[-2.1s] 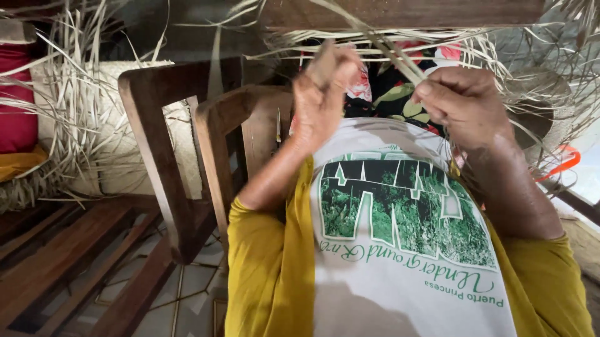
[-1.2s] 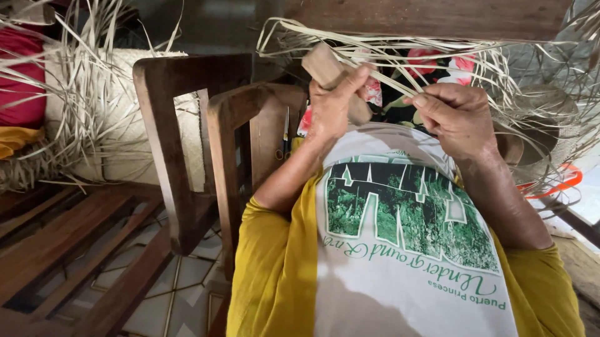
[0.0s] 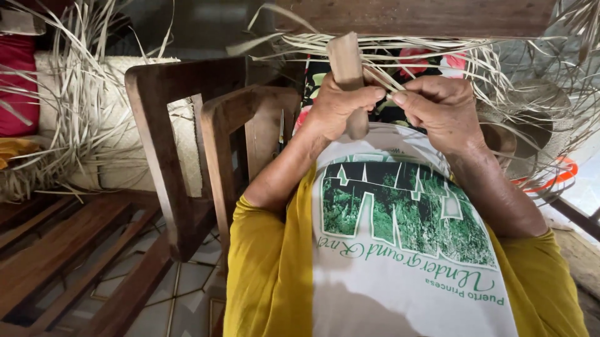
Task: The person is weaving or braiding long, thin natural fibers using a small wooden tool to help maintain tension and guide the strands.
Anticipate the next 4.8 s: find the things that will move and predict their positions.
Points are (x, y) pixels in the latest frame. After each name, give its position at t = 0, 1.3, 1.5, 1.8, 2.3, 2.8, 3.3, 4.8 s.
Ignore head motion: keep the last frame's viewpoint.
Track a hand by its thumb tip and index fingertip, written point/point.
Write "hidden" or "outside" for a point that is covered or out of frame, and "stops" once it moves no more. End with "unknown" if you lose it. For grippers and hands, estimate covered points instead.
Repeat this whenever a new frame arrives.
flat wooden scraper tool: (350, 82) (353, 81) (351, 79) (343, 66) (275, 24) (420, 56) (346, 18) (269, 14)
bunch of pale fiber strips: (384, 81) (386, 80) (383, 80) (386, 78) (396, 71) (410, 72) (398, 94) (383, 87)
left hand: (386, 92)/(379, 83) (386, 87)/(380, 81) (383, 83)/(383, 80) (375, 76)/(372, 72) (309, 31)/(307, 37) (428, 72)/(399, 89) (341, 31)/(342, 12) outside/(240, 7)
right hand: (391, 95)/(395, 95) (398, 92)/(398, 98) (395, 93)/(397, 100) (398, 96)/(395, 96) (437, 108)/(431, 113) (411, 79)/(417, 100) (440, 122)/(438, 134) (436, 138)/(431, 149)

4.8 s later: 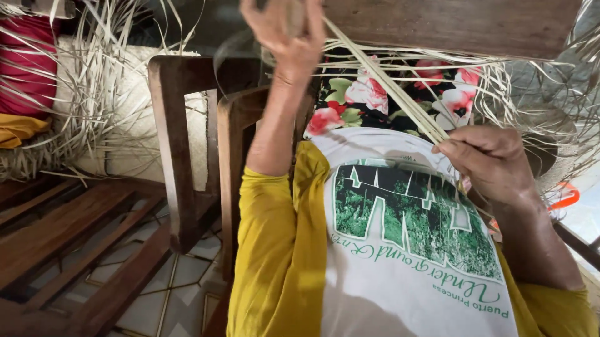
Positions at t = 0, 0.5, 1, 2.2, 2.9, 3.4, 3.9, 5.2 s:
flat wooden scraper tool: (294, 19) (371, 42) (411, 53) (430, 63) (294, 6) (391, 105) (300, 45) (374, 102)
bunch of pale fiber strips: (398, 96) (404, 102) (414, 113) (418, 90) (408, 109) (428, 97) (404, 106) (408, 82)
left hand: outside/(270, 10) (386, 52)/(402, 52) (400, 56)/(428, 21) (411, 65)/(437, 47) outside/(314, 25) (416, 144)/(432, 105) (315, 35)/(297, 14) (404, 99)/(403, 94)
right hand: (446, 149)/(440, 159) (427, 124)/(423, 126) (430, 139)/(426, 144) (412, 97)/(416, 111) (462, 158)/(459, 171) (443, 120)/(426, 127) (439, 146)/(433, 158) (420, 100)/(417, 114)

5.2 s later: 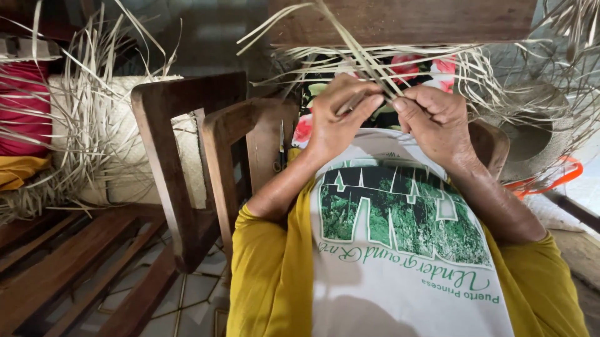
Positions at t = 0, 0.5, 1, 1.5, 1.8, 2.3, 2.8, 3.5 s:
flat wooden scraper tool: (349, 103) (344, 91) (340, 85) (296, 66) (219, 49) (414, 74) (339, 26) (325, 79)
bunch of pale fiber strips: (380, 80) (378, 75) (373, 79) (371, 87) (398, 84) (407, 87) (395, 106) (436, 86)
left hand: (378, 96)/(376, 91) (384, 94)/(370, 101) (371, 76)/(364, 70) (310, 49)/(309, 45) (239, 28)/(243, 26) (425, 87)/(399, 116) (336, 36)/outside (319, 57)/(340, 59)
right hand: (395, 95)/(395, 109) (393, 96)/(393, 99) (391, 100)/(393, 114) (400, 116)/(404, 132) (433, 108)/(434, 124) (407, 95)/(425, 121) (442, 141)/(439, 147) (472, 111)/(482, 130)

